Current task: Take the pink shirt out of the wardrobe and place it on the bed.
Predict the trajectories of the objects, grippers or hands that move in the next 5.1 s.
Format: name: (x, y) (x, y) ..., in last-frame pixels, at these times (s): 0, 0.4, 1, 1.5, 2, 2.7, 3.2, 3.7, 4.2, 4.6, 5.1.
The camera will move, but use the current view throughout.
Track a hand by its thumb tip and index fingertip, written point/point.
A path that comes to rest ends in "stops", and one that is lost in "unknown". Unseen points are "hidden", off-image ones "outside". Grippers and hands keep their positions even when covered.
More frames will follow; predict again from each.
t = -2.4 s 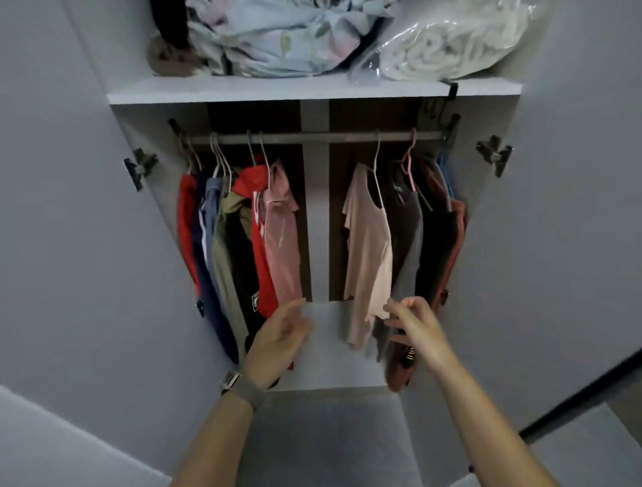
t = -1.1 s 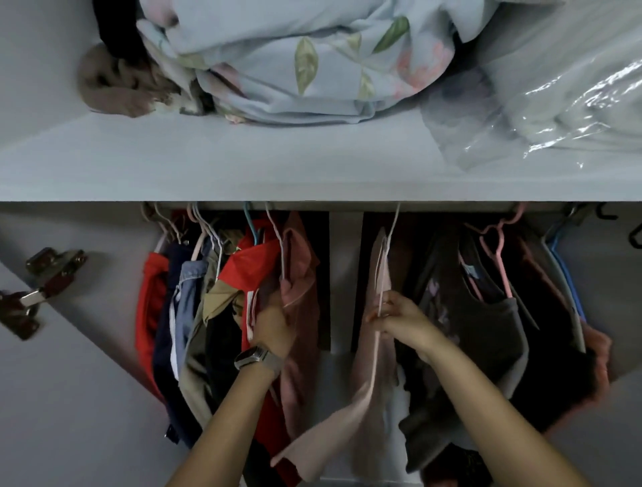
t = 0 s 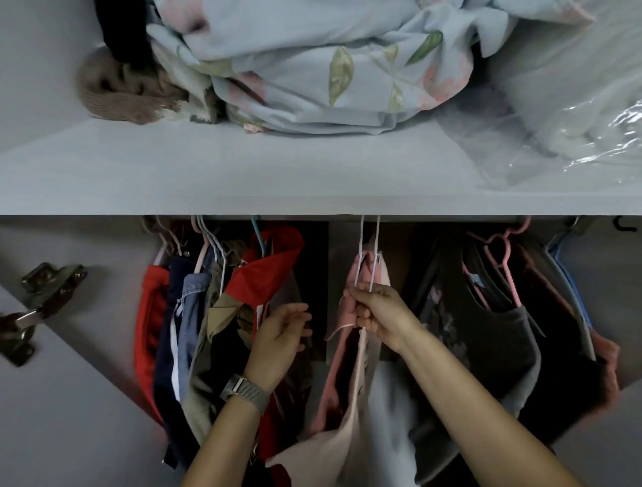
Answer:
pink collared button-up shirt: (338, 351) (393, 375) outside hidden hidden hidden hidden hidden hidden hidden hidden
pale peach T-shirt: (353, 412) (460, 414) hidden hidden hidden hidden hidden hidden hidden hidden hidden
left hand: (299, 313)/(310, 306) (356, 274)/(360, 262) outside unknown
right hand: (348, 291)/(344, 294) (427, 267)/(429, 280) outside unknown

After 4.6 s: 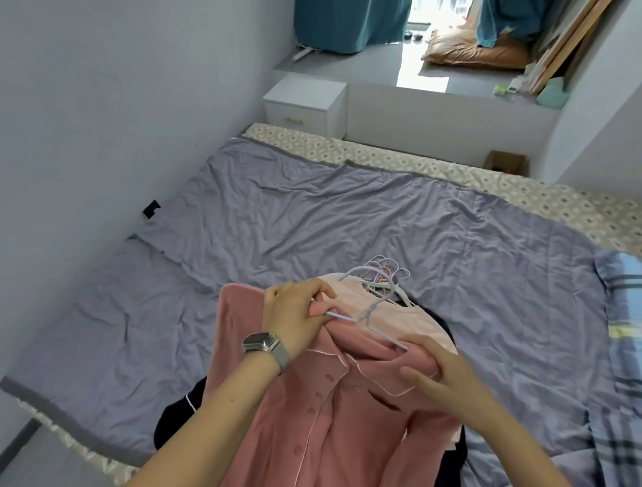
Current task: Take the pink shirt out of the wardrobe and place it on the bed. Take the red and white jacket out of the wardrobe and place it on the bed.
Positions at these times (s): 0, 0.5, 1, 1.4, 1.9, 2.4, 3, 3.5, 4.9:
pink collared button-up shirt: (331, 412) (348, 385) (335, 406) stops
left hand: (336, 306)/(334, 296) (299, 304)/(302, 293) (264, 358)/(273, 341) (123, 476)/(120, 424) unknown
right hand: (400, 372)/(394, 350) (414, 279)/(411, 274) (362, 344)/(359, 319) (238, 416)/(247, 364) outside unknown

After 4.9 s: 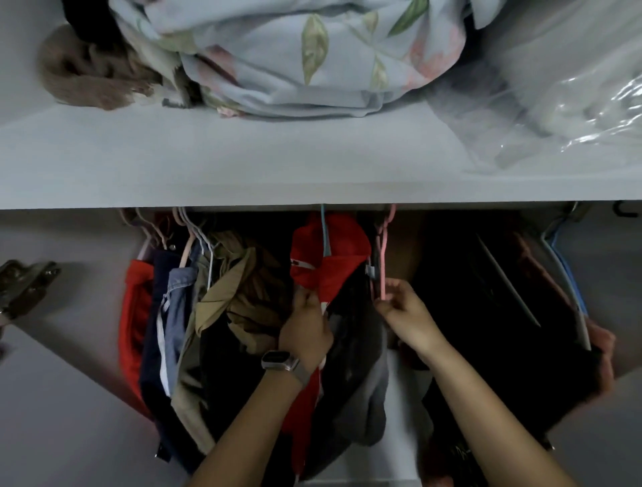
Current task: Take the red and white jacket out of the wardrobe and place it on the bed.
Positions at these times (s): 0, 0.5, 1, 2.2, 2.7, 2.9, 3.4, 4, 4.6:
red and white jacket: (316, 331) (334, 347) (320, 347) (406, 415) outside outside outside hidden hidden
gray T-shirt: (356, 372) (383, 363) (354, 356) hidden hidden hidden hidden hidden hidden
left hand: (326, 308)/(316, 292) (319, 298)/(322, 292) (285, 302)/(289, 290) (416, 342)/(406, 280) (522, 430)/(463, 384) outside/(520, 455) unknown
right hand: (376, 302)/(376, 285) (358, 265)/(385, 237) (327, 253)/(331, 257) (415, 373)/(426, 368) outside outside unknown

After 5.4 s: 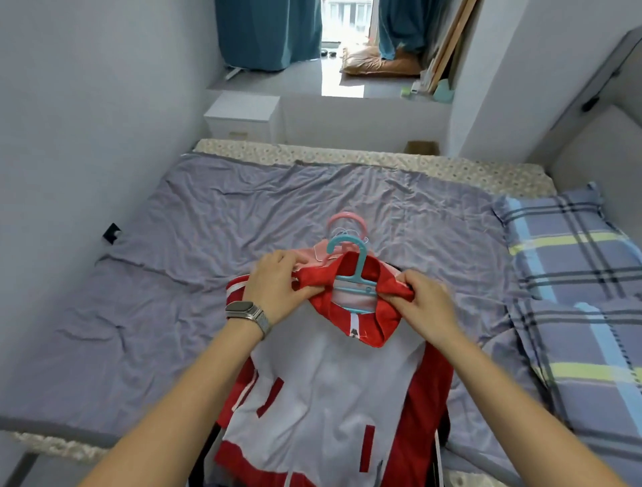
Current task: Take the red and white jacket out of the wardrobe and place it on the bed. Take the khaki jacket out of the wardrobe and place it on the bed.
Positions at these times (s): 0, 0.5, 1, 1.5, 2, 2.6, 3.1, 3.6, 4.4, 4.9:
red and white jacket: (331, 387) (337, 337) (330, 353) (329, 358) (329, 358) (329, 358) hidden hidden hidden hidden
left hand: (324, 288)/(311, 276) (302, 265)/(299, 255) (293, 279)/(292, 272) (268, 299)/(270, 282) (88, 477)/(86, 445) unknown
right hand: (384, 290)/(397, 292) (352, 247)/(361, 248) (357, 276)/(358, 264) (351, 283)/(353, 271) (205, 387)/(199, 373) unknown

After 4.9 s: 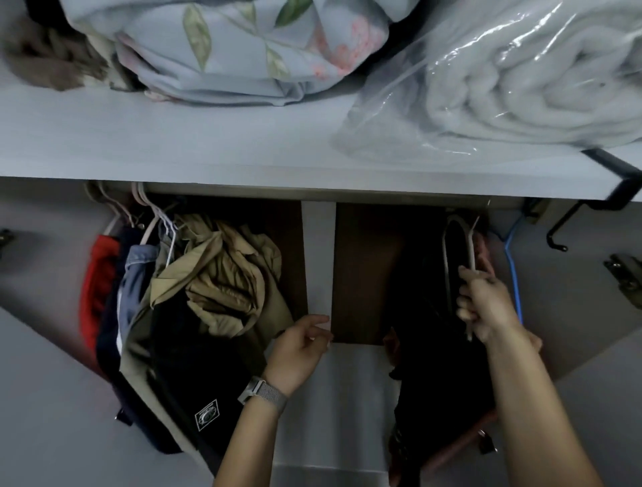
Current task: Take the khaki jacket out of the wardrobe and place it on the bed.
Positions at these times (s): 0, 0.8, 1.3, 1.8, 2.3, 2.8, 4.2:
khaki and black jacket: (211, 331) (224, 331) (241, 329) (295, 345) (360, 353) (413, 404) outside
black pants with yellow print: (441, 362) (339, 356) (314, 379) (343, 398) (371, 430) outside hidden
left hand: (323, 336)/(331, 319) (171, 299)/(163, 278) (208, 272)/(198, 271) (285, 276)/(278, 279) (358, 348)/(349, 344) (435, 460)/(451, 412) unknown
right hand: (461, 271)/(466, 276) (327, 283)/(331, 296) (322, 312)/(328, 335) (338, 321)/(344, 346) (370, 325)/(365, 335) (425, 389)/(426, 401) unknown

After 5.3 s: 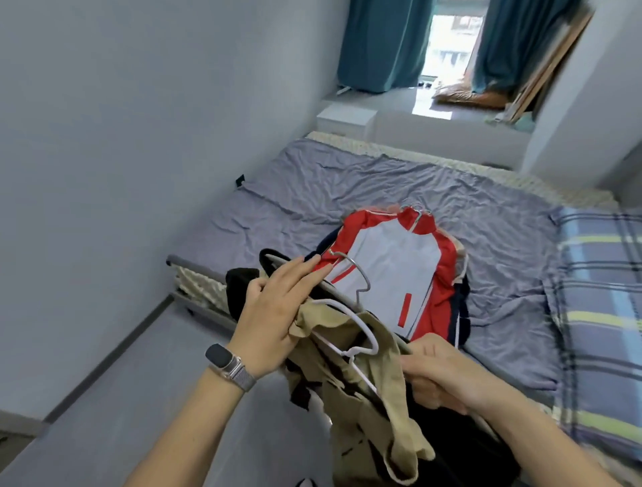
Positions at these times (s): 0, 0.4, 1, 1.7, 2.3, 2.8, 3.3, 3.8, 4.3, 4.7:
khaki and black jacket: (351, 402) (319, 354) (356, 269) (378, 214) (387, 193) (392, 199) (400, 204) (402, 189) (401, 215) (406, 219)
black pants with yellow print: (466, 442) (385, 341) (447, 191) (458, 84) (452, 147) (456, 128) (456, 128) hidden hidden hidden
left hand: (301, 314)/(330, 265) (294, 276)/(302, 260) (337, 205)/(340, 199) (364, 166)/(362, 159) (376, 155)/(376, 155) (378, 169)/(381, 163) (388, 176)/(393, 170) (398, 140)/(403, 135) (371, 171)/(376, 164) (376, 179)/(383, 173)
right hand: (390, 361)/(430, 377) (360, 308)/(385, 329) (431, 239)/(434, 239) (467, 130)/(475, 147) (458, 161)/(466, 173) (421, 174)/(416, 179) (440, 183)/(436, 202) (446, 151)/(444, 161) (438, 176)/(439, 186) (440, 181)/(442, 183)

